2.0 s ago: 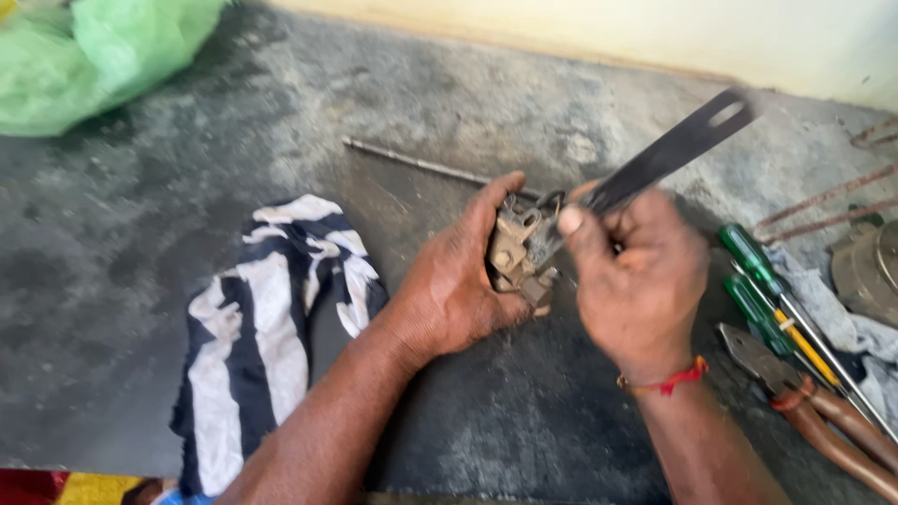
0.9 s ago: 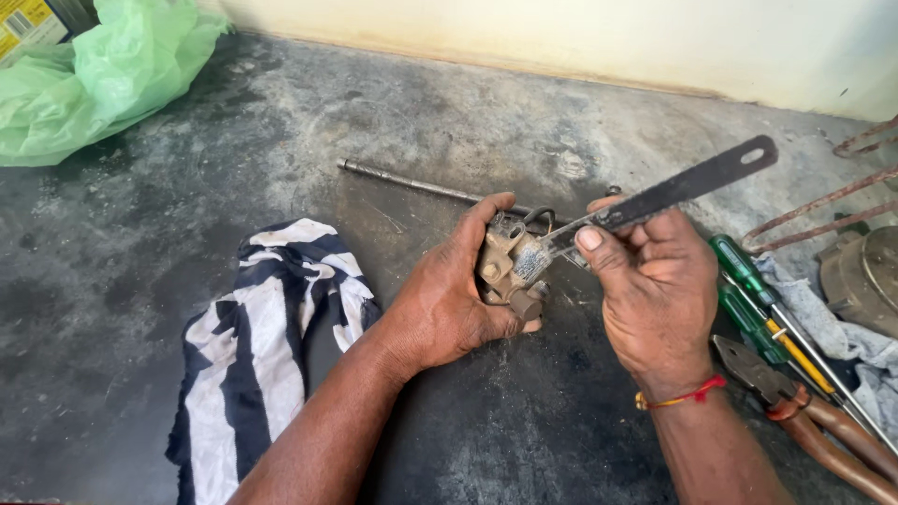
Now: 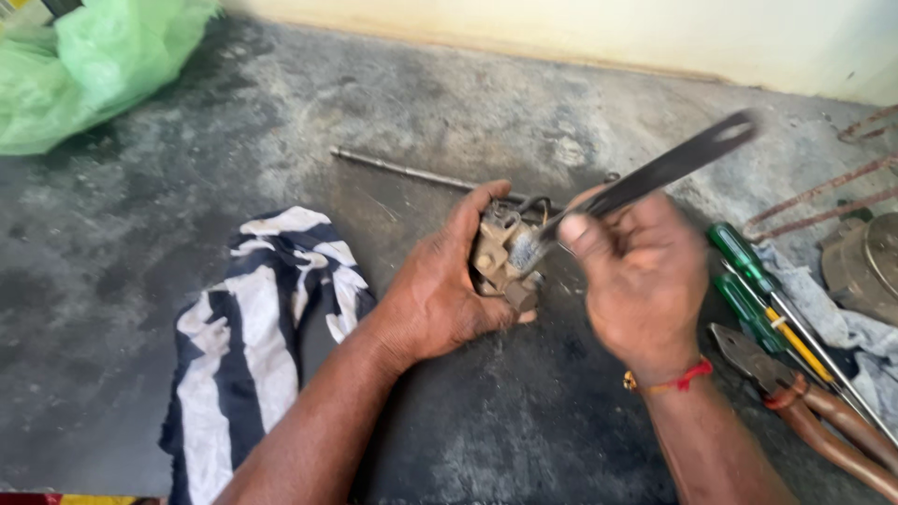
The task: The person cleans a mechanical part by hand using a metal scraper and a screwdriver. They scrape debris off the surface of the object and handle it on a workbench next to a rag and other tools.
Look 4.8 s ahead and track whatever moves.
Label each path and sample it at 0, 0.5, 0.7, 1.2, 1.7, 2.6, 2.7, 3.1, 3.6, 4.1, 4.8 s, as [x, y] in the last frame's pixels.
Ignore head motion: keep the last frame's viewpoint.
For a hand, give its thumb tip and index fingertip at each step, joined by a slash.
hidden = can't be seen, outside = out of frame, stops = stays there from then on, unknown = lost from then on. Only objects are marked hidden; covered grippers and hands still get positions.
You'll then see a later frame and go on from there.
flat dark metal scraper blade: [645, 180] [649, 189] [665, 197] [624, 226] [618, 227] [659, 217] [639, 227] [661, 223] [652, 237] [663, 244] [637, 240]
right hand: [565, 224]/[572, 217] [569, 232]/[587, 215] [583, 230]/[598, 212] [556, 252]/[568, 232] [552, 252]/[570, 232] [571, 244]/[587, 227] [562, 241]/[577, 222] [576, 246]/[594, 228] [573, 258]/[592, 247] [581, 253]/[604, 239] [558, 255]/[583, 244]

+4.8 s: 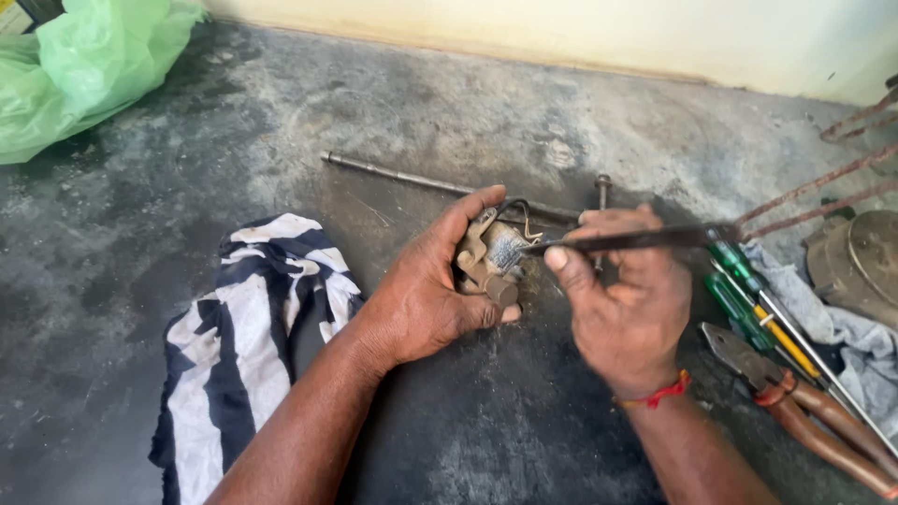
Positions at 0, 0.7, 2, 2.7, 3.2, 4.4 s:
dirty metal capacitor assembly with wires: [492, 260] [498, 265] [501, 263] [508, 263] [486, 259] [479, 241]
flat dark metal scraper blade: [631, 240] [607, 206] [592, 188] [709, 223] [710, 253] [668, 254]
left hand: [520, 322]/[501, 192] [523, 327]/[510, 184] [527, 322]/[500, 164] [530, 325]/[503, 171] [489, 305]/[491, 179] [518, 301]/[472, 203]
right hand: [552, 255]/[577, 244] [554, 241]/[566, 230] [530, 234]/[537, 208] [611, 237]/[619, 233] [636, 242]/[626, 222] [626, 239]/[618, 206]

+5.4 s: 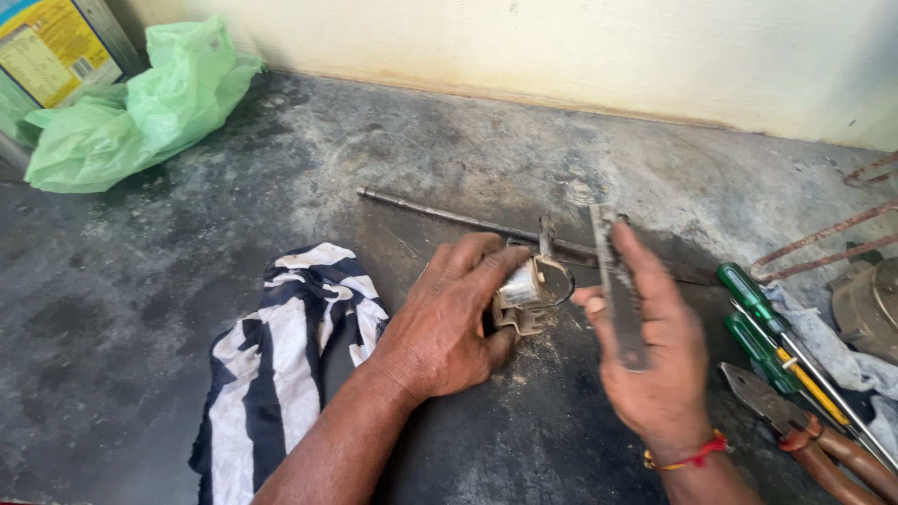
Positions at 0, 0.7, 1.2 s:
flat dark metal scraper blade: [617, 286] [637, 300] [684, 335]
left hand: [507, 335]/[522, 246] [540, 338]/[534, 239] [537, 328]/[510, 210]
right hand: [593, 305]/[624, 234] [597, 299]/[649, 239] [624, 298]/[627, 277]

